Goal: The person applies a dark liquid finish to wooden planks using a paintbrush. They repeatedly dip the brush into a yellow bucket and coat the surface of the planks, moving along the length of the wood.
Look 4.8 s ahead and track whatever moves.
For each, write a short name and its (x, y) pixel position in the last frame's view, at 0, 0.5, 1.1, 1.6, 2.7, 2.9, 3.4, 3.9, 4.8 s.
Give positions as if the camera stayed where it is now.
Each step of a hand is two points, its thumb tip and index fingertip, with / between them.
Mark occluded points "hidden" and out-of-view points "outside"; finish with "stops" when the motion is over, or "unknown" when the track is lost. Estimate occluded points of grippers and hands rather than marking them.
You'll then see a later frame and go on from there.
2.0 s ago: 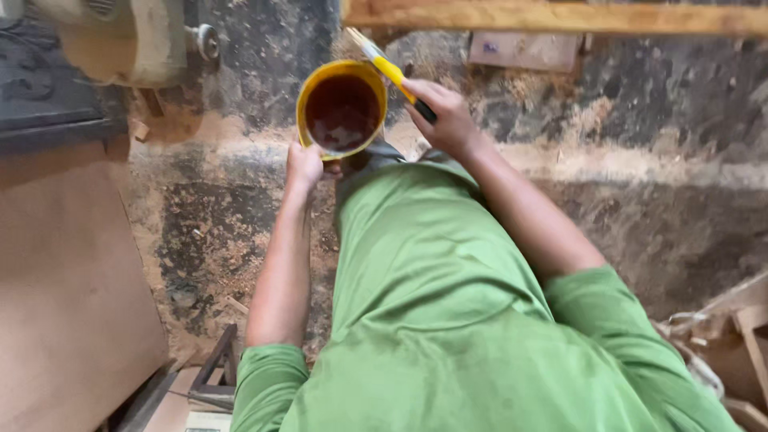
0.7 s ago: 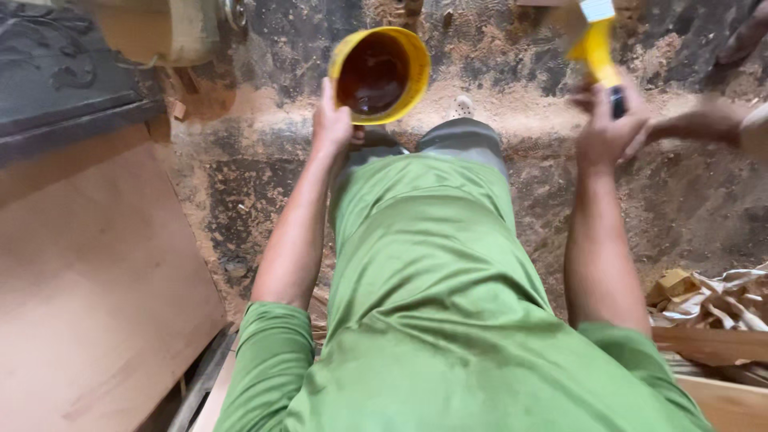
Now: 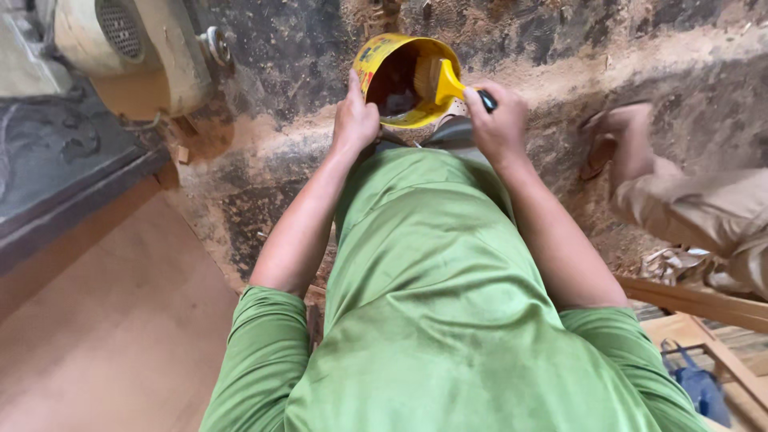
yellow plastic bucket: (406, 80) (418, 83) (453, 68) (487, 43) (566, 64) (582, 66) (603, 63) (609, 63) (526, 111)
yellow-handled paintbrush: (450, 84) (490, 110) (536, 41) hidden outside outside outside outside (620, 11)
left hand: (365, 108)/(347, 68) (377, 108)/(365, 64) (422, 97)/(424, 71) (471, 80)/(463, 70) (555, 95)/(551, 88) (572, 97)/(567, 88) (593, 93)/(587, 84) (597, 94)/(589, 83) (525, 141)/(522, 131)
right hand: (467, 92)/(469, 90) (512, 127)/(516, 124) (555, 63)/(554, 52) (667, 24)/(666, 16) (734, 5)/outside outside outside outside (633, 38)/(630, 22)

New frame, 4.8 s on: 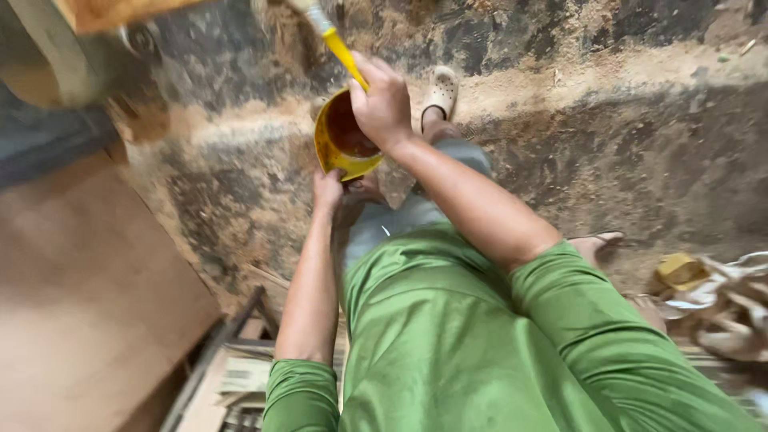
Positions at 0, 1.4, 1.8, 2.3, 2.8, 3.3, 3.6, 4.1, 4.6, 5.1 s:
yellow plastic bucket: (346, 136) (167, 200) (46, 132) outside outside outside outside hidden hidden hidden
yellow-handled paintbrush: (337, 46) (300, 79) (61, 55) outside outside outside outside outside hidden hidden
left hand: (342, 168)/(344, 156) (175, 231)/(172, 216) (55, 176)/(48, 154) outside outside outside outside unknown
right hand: (365, 75)/(357, 57) (291, 88)/(293, 81) (83, 84)/(87, 63) outside outside outside outside outside unknown

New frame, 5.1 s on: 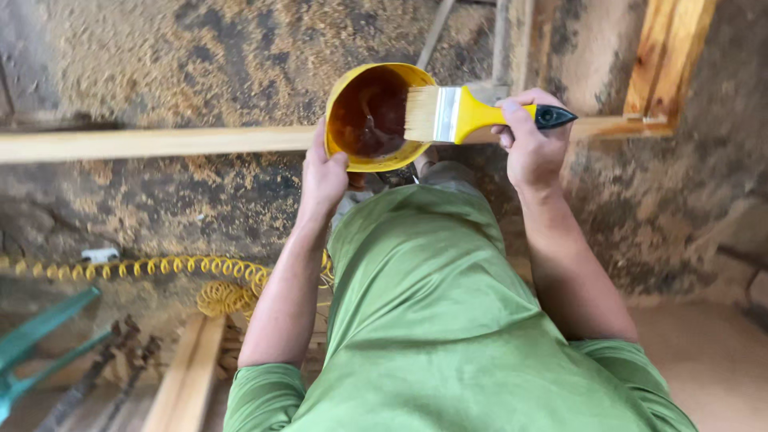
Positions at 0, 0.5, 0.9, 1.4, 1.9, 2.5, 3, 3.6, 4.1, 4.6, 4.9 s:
yellow plastic bucket: (380, 118) (409, 108) (413, 114) (377, 147) (364, 156) (310, 154) (351, 143) (375, 121) (394, 117) (437, 84) (445, 82)
yellow-handled paintbrush: (478, 115) (550, 156) (666, 155) (525, 140) (721, 123) (446, 127) (691, 51) (557, 82) (634, 87) (634, 77) (585, 86)
left hand: (341, 157)/(327, 114) (372, 145)/(379, 118) (385, 157)/(391, 140) (365, 195)/(369, 181) (351, 202)/(355, 185) (295, 202)/(300, 183) (340, 193)/(342, 175) (369, 170)/(363, 149) (386, 159)/(383, 140) (420, 120)/(419, 99) (425, 115)/(424, 94)
right hand: (513, 104)/(511, 108) (589, 163)/(582, 163) (695, 162)/(689, 169) (541, 141)/(536, 143) (732, 132)/(723, 131) (445, 130)/(450, 140) (686, 59)/(690, 59) (567, 65)/(572, 67) (619, 71)/(633, 74) (620, 59)/(638, 60) (589, 68)/(599, 73)

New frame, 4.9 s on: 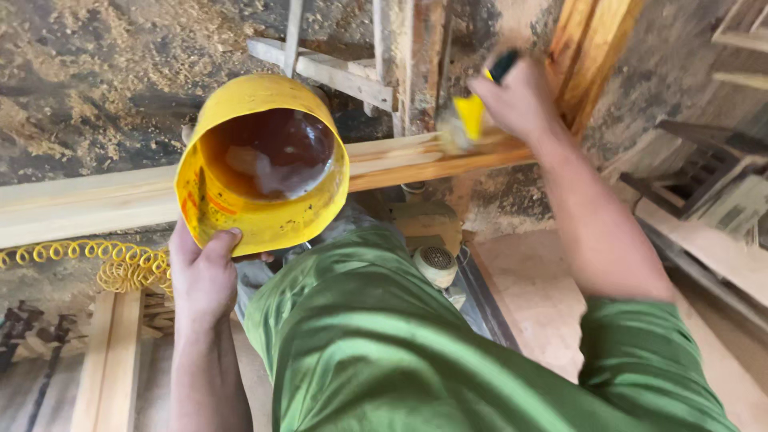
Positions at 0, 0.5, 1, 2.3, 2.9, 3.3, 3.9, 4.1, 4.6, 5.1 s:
yellow plastic bucket: (262, 167) (260, 168) (209, 198) (77, 116) (26, 128) outside outside outside outside (33, 122)
yellow-handled paintbrush: (472, 109) (544, 108) (435, 100) (335, 114) (421, 108) (190, 118) (368, 128) (304, 143) (326, 152) (444, 134)
left hand: (233, 230)/(232, 191) (233, 236)/(236, 199) (205, 269)/(207, 236) (2, 191)/outside outside outside outside outside outside outside
right hand: (477, 86)/(487, 94) (532, 84)/(549, 95) (436, 76)/(444, 86) (323, 124)/(342, 123) (419, 73)/(431, 81) (184, 92)/(207, 110) (371, 113)/(372, 126) (310, 114)/(322, 119) (334, 128)/(339, 141) (464, 94)/(458, 103)

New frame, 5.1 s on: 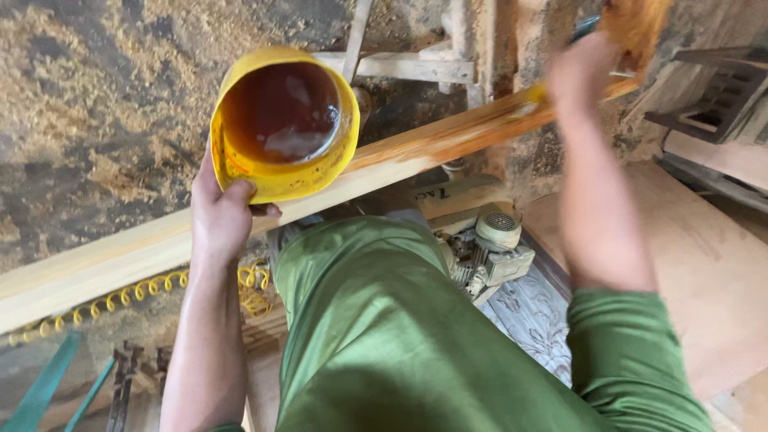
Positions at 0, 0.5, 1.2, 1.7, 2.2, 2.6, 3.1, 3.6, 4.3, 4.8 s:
yellow plastic bucket: (284, 126) (326, 137) (276, 184) (239, 193) (194, 165) (172, 165) (170, 163) (190, 147) (197, 145) (156, 141)
yellow-handled paintbrush: (546, 88) (557, 88) (545, 76) (411, 111) (337, 149) (462, 120) (353, 123) (202, 153) (280, 134) (351, 126)
left hand: (245, 184)/(237, 124) (301, 194)/(296, 154) (290, 245)/(285, 223) (260, 257)/(249, 235) (184, 231)/(171, 195) (144, 234)/(107, 177) (135, 232)/(93, 175) (147, 204)/(92, 143) (158, 204)/(118, 155) (125, 210)/(78, 164)
right hand: (563, 49)/(558, 58) (574, 53)/(579, 57) (557, 48)/(561, 51) (410, 88)/(416, 88) (345, 122)/(357, 125) (479, 92)/(482, 94) (370, 98)/(381, 96) (205, 149)/(219, 146) (304, 116)/(313, 121) (370, 103)/(376, 97)

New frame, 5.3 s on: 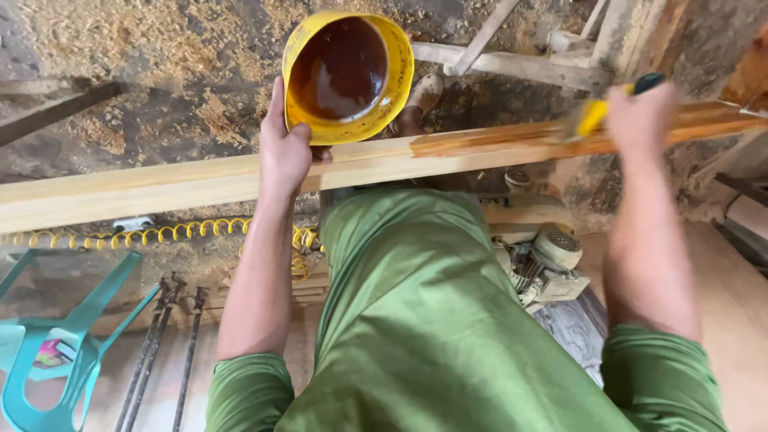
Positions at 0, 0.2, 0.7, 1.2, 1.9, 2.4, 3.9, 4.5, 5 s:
yellow plastic bucket: (347, 79) (353, 85) (334, 81) (350, 83) (367, 122) (386, 160) (287, 215) (244, 226) (252, 228)
yellow-handled paintbrush: (593, 114) (556, 115) (442, 100) (559, 115) (647, 155) (657, 187) (584, 198) (419, 200) (406, 213)
left hand: (303, 130)/(280, 77) (310, 133)/(289, 81) (302, 134)/(291, 77) (308, 133)/(294, 75) (345, 178)/(344, 153) (369, 217)/(373, 196) (277, 262)/(276, 243) (238, 273)/(234, 251) (236, 273)/(227, 243)
right hand: (617, 86)/(641, 84) (563, 91)/(565, 89) (451, 67)/(456, 67) (581, 86)/(590, 90) (672, 155)/(669, 159) (677, 188)/(668, 194) (600, 192)/(597, 198) (436, 194)/(436, 193) (404, 216)/(407, 219)

